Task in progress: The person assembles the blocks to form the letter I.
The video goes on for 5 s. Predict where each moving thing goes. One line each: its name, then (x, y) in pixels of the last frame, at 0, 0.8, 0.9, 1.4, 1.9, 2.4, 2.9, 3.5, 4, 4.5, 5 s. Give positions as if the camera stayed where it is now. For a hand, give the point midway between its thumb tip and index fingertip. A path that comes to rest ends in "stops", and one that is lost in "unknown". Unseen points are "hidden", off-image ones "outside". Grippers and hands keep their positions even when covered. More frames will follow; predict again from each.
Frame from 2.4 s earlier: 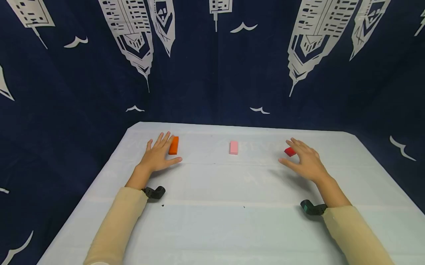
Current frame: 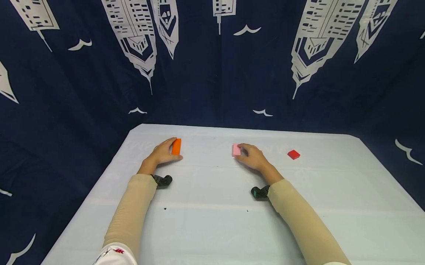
orange rectangular block: (177, 147) (176, 147) (177, 147) (178, 147) (181, 147) (189, 148) (197, 150) (206, 153) (215, 160) (223, 165) (228, 170)
left hand: (183, 147) (183, 147) (183, 147) (184, 148) (188, 148) (196, 149) (204, 151) (213, 155) (223, 161) (230, 167) (235, 172)

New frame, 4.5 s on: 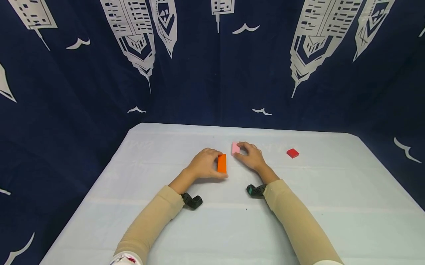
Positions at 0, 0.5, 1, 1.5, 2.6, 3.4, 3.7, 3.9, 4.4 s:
orange rectangular block: (222, 163) (228, 169) (229, 172) stops
left hand: (229, 165) (234, 171) (236, 173) (237, 174) (236, 169) stops

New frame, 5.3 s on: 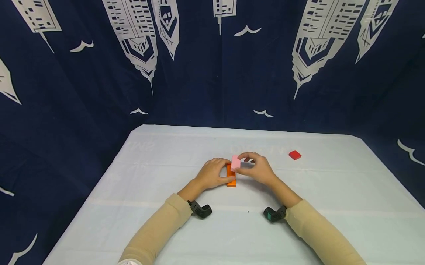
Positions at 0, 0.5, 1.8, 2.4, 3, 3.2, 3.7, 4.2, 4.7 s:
pink rectangular block: (236, 163) (233, 168) (234, 186) (233, 193) stops
right hand: (241, 164) (238, 170) (239, 189) (238, 196) stops

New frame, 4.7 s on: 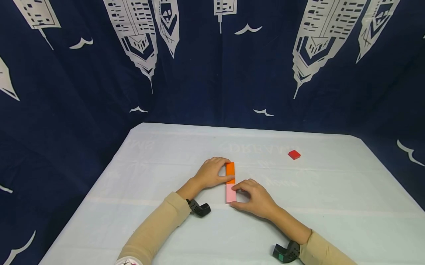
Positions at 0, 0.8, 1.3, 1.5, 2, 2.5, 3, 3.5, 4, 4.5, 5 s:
left hand: (237, 170) (236, 169) (238, 169) (237, 173) (237, 179) stops
right hand: (235, 197) (235, 197) (236, 197) (236, 198) (236, 197) (235, 197) (236, 194) (239, 192) (253, 175) (270, 165) (281, 161)

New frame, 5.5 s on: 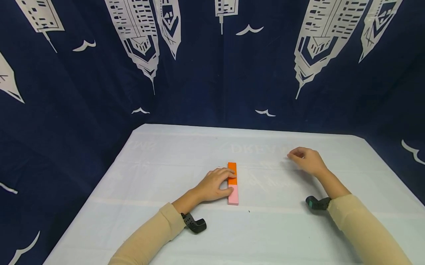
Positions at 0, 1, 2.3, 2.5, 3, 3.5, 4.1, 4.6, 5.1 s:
small red square block: (296, 155) (296, 155) (278, 148) (273, 148) (258, 148) (249, 150) (241, 152) (234, 154) (232, 156)
right hand: (294, 154) (303, 154) (284, 149) (278, 148) (264, 149) (255, 150) (246, 152) (240, 155) (238, 157)

